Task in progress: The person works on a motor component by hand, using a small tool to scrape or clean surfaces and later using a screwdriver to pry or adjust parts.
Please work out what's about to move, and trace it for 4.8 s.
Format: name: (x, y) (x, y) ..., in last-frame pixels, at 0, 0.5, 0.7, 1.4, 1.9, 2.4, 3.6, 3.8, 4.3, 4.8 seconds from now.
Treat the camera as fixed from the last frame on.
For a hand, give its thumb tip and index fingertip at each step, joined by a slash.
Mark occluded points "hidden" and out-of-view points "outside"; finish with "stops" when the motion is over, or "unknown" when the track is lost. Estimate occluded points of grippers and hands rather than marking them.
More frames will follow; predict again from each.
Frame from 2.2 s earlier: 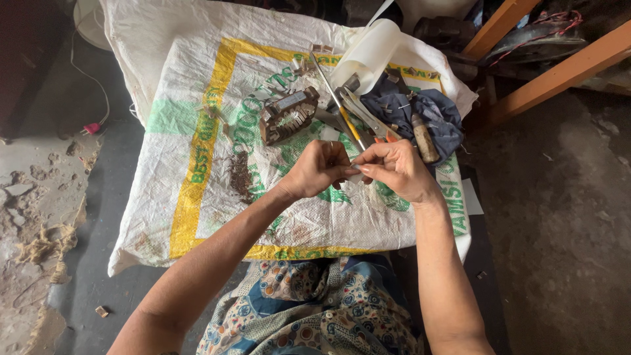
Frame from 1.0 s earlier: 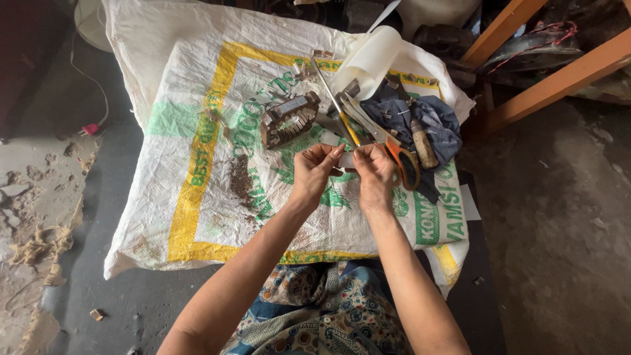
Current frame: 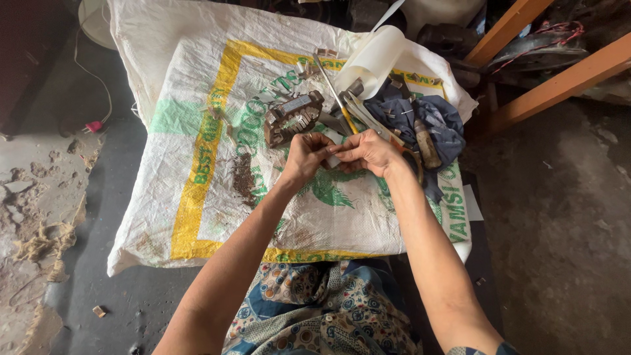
small white insulation paper piece: (333, 159) (334, 155) (337, 153) (327, 139) (321, 153) (314, 168) hidden hidden hidden hidden
flat steel ruler: (368, 117) (368, 117) (368, 117) (368, 117) (366, 120) (364, 123) (366, 138) (371, 132) (359, 126) (342, 117)
green-handled screwdriver: (344, 111) (344, 111) (344, 111) (344, 111) (358, 109) (361, 114) stops
left hand: (335, 146)/(335, 149) (327, 151)/(327, 148) (328, 146)/(328, 144) (325, 150)/(318, 154) (317, 161)/(317, 157) (329, 181)/(304, 171) (310, 165)/(315, 159) (309, 172)/(328, 147) (317, 174)/(329, 154) (317, 172)/(326, 154)
right hand: (340, 155)/(336, 151) (334, 157)/(333, 157) (335, 151)/(335, 154) (359, 147)/(369, 135) (376, 120)/(383, 111) (354, 152)/(370, 139) (343, 157)/(352, 140) (345, 150)/(348, 146) (336, 144)/(341, 140) (328, 153)/(336, 143)

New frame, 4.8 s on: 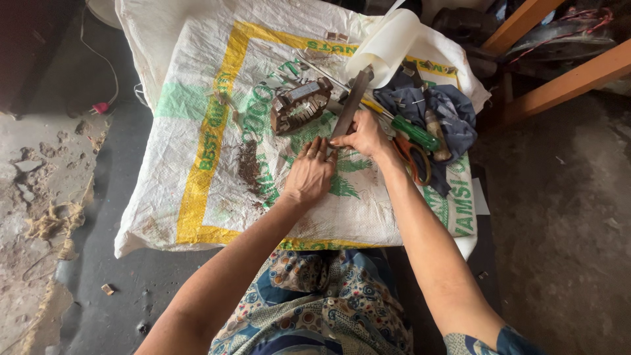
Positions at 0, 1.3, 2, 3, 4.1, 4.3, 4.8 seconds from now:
flat steel ruler: (351, 106) (353, 107) (354, 106) (355, 140) (341, 156) stops
left hand: (323, 162)/(333, 143) (326, 165)/(328, 149) (326, 167)/(327, 150) (334, 154)/(319, 111) (349, 189)/(317, 125) (348, 189)/(319, 126) (341, 183)/(320, 126)
right hand: (335, 143)/(343, 132) (336, 134)/(338, 128) (338, 131)/(338, 126) (343, 143)/(344, 142) (340, 152)/(338, 151) (340, 153)/(336, 151) (342, 153)/(336, 156)

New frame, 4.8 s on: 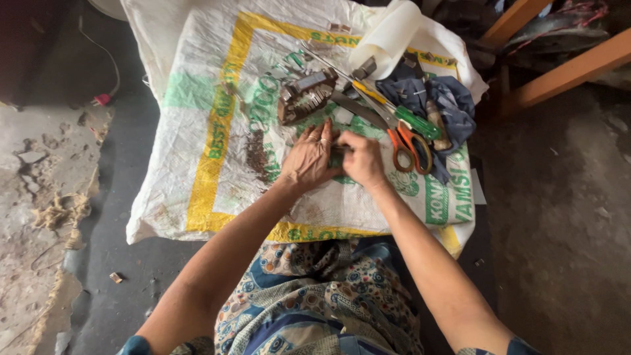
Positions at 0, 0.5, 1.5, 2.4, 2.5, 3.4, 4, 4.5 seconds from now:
flat steel ruler: (343, 147) (360, 138) (366, 113) (362, 108) stops
left hand: (347, 173)/(327, 117) (350, 178)/(321, 114) (345, 172)/(318, 103) (326, 145)/(324, 141) (328, 146)/(327, 144) (325, 146)/(324, 146) (327, 152)/(325, 150) (330, 154)/(323, 153)
right hand: (348, 145)/(342, 147) (345, 138)/(344, 140) (365, 132)/(378, 118) (336, 143)/(337, 139) (335, 139)/(333, 134) (331, 149)/(332, 146) stops

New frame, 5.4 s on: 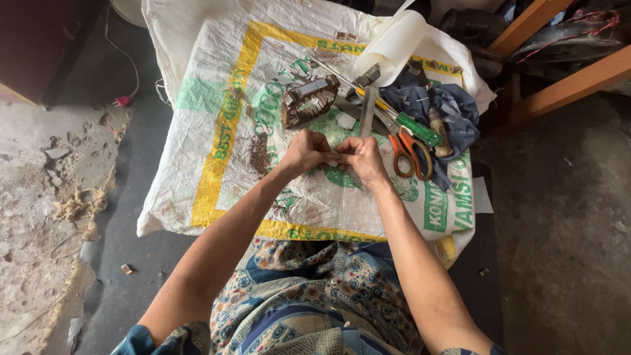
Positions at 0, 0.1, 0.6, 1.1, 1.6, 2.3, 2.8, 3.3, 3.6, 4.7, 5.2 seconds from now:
small white insulation paper piece: (332, 161) (332, 161) (332, 155) (333, 157) (341, 146) (340, 154) (340, 150) hidden hidden hidden hidden
left hand: (333, 157)/(326, 155) (333, 156)/(326, 157) (331, 151)/(325, 153) (330, 153)/(326, 152) (334, 151)/(333, 148) (337, 146)/(342, 143) (340, 141)/(339, 142) (336, 135)/(336, 135) (334, 133)/(334, 136) (334, 136)/(333, 134) (340, 143)/(314, 137)
right hand: (335, 156)/(335, 152) (335, 156)/(334, 151) (332, 148)/(333, 149) (338, 143)/(338, 149) (345, 135)/(343, 140) (351, 152)/(350, 148) (347, 148)/(346, 142) (341, 144)/(342, 140) (341, 144)/(339, 140) (358, 136)/(371, 134) (357, 135)/(368, 134)

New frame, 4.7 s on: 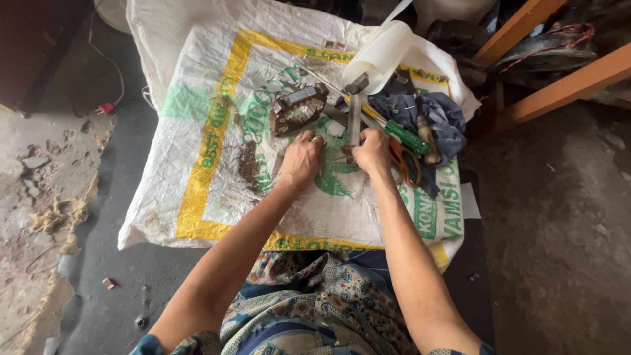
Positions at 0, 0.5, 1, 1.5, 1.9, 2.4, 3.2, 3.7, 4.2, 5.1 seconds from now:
flat steel ruler: (354, 121) (354, 124) (356, 122) (376, 130) (371, 131) (362, 112) (344, 107) (340, 108) (340, 107) (348, 104)
left hand: (321, 146)/(321, 144) (328, 153)/(301, 147) (306, 154)/(329, 120) (326, 151)/(330, 134) (313, 163)/(321, 139) (320, 166)/(331, 147) (320, 169)/(320, 170) (320, 168)/(321, 167) (320, 173)/(320, 169) (319, 173)/(317, 178)
right hand: (345, 146)/(358, 144) (344, 144)/(354, 144) (345, 143)/(356, 144) (350, 136)/(355, 138) (343, 142)/(350, 139) (339, 135)/(342, 130) (331, 141)/(336, 134) (328, 141)/(339, 132) (329, 137)/(337, 130) (335, 130)/(337, 129)

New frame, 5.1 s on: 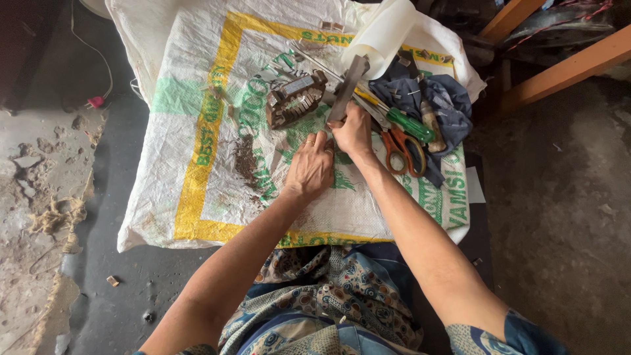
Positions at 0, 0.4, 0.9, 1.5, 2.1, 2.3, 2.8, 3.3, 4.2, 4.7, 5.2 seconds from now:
flat steel ruler: (347, 91) (382, 106) (361, 122) (338, 146) (336, 149) (337, 149) (364, 136) (337, 142) (352, 110) (328, 97) (334, 98)
left hand: (320, 165)/(318, 170) (322, 150)/(334, 137) (318, 142)/(316, 96) (319, 144)/(314, 106) (320, 143)/(315, 106) (319, 146)/(313, 106) (318, 142)/(317, 104) (314, 148)/(313, 109) (302, 157)/(306, 124) (314, 161)/(310, 127) (315, 161)/(312, 131)
right hand: (335, 119)/(337, 117) (348, 127)/(351, 123) (339, 138)/(341, 133) (343, 142)/(338, 141) (346, 146)/(337, 144) (341, 144)/(335, 144) (337, 139)/(341, 141) (341, 142)/(339, 143) (327, 124)/(330, 125) (319, 127)/(325, 120) (320, 125)/(324, 120)

